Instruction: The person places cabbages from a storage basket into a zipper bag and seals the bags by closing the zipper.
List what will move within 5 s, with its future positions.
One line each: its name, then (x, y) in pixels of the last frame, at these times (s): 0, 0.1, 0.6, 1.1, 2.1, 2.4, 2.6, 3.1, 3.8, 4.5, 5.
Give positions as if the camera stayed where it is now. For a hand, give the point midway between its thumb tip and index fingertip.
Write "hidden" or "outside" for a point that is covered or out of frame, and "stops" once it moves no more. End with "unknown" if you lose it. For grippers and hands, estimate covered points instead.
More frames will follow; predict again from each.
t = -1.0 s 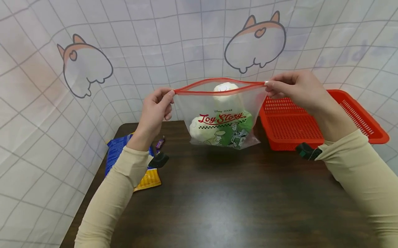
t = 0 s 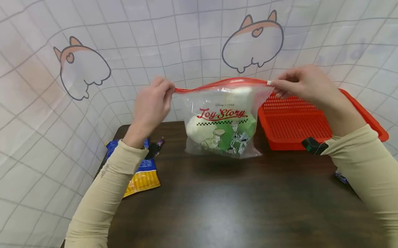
clear Toy Story zipper bag with cabbages: (223, 118) (224, 126) (225, 120) (222, 125) (222, 126) (222, 127) (222, 127) (223, 127) (224, 129) stops
left hand: (178, 93) (181, 96) (179, 97) (179, 101) (217, 85) (238, 94) (246, 99) (246, 100) (246, 102) (251, 104) (253, 106)
right hand: (267, 89) (262, 94) (270, 93) (264, 100) (258, 98) (257, 99) (256, 99) (257, 101) (259, 106) stops

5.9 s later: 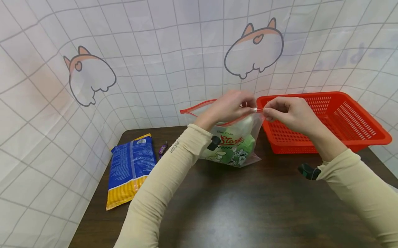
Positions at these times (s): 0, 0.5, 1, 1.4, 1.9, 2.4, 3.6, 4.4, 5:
left hand: (251, 111) (248, 112) (246, 112) (249, 114) (246, 114) (245, 114) (244, 117) (241, 116) (208, 116)

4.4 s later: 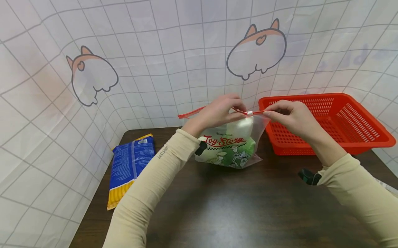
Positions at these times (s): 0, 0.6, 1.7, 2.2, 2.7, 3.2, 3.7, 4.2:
clear Toy Story zipper bag with cabbages: (227, 138) (229, 136) (231, 128) (232, 126) (229, 124) (226, 126) (226, 140) (225, 155)
left hand: (243, 117) (210, 116) (198, 104) (197, 104) (197, 99) (195, 114) (192, 147) (193, 175)
right hand: (261, 114) (268, 112) (270, 102) (272, 101) (267, 100) (265, 112) (264, 143) (260, 177)

